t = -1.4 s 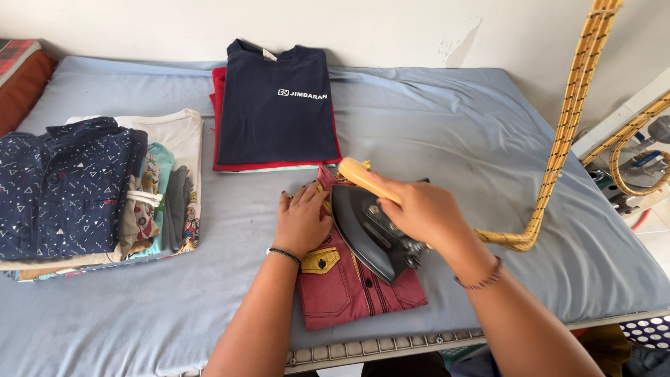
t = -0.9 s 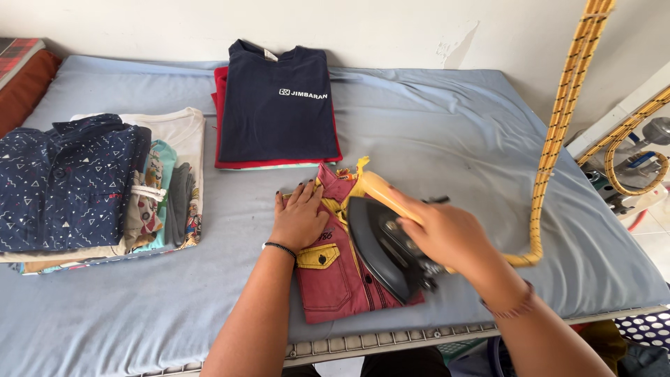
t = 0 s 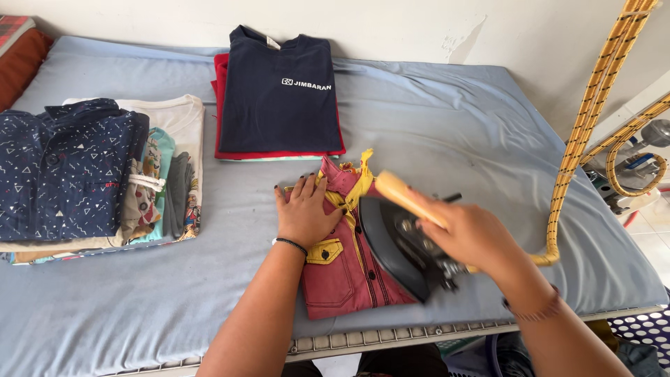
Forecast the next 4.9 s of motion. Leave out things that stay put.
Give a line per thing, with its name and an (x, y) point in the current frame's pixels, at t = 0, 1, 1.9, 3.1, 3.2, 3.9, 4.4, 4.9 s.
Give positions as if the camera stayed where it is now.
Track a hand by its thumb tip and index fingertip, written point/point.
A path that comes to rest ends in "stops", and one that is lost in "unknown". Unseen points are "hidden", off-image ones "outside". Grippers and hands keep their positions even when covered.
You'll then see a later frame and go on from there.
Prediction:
black steam iron with wooden handle: (403, 239) (409, 253) (398, 235) (398, 233) (398, 236) (401, 222) (407, 250) (402, 251)
left hand: (340, 211)/(322, 177) (334, 206)/(333, 182) (333, 202)/(340, 195) (351, 201)/(343, 189) (346, 199)/(343, 191) (339, 199)/(344, 191) stops
right hand: (423, 226)/(410, 190) (427, 244)/(415, 204) (414, 219)/(404, 184) (418, 220)/(410, 184) (417, 224)/(412, 188) (418, 209)/(411, 173) (424, 235)/(414, 197) (420, 236)/(407, 198)

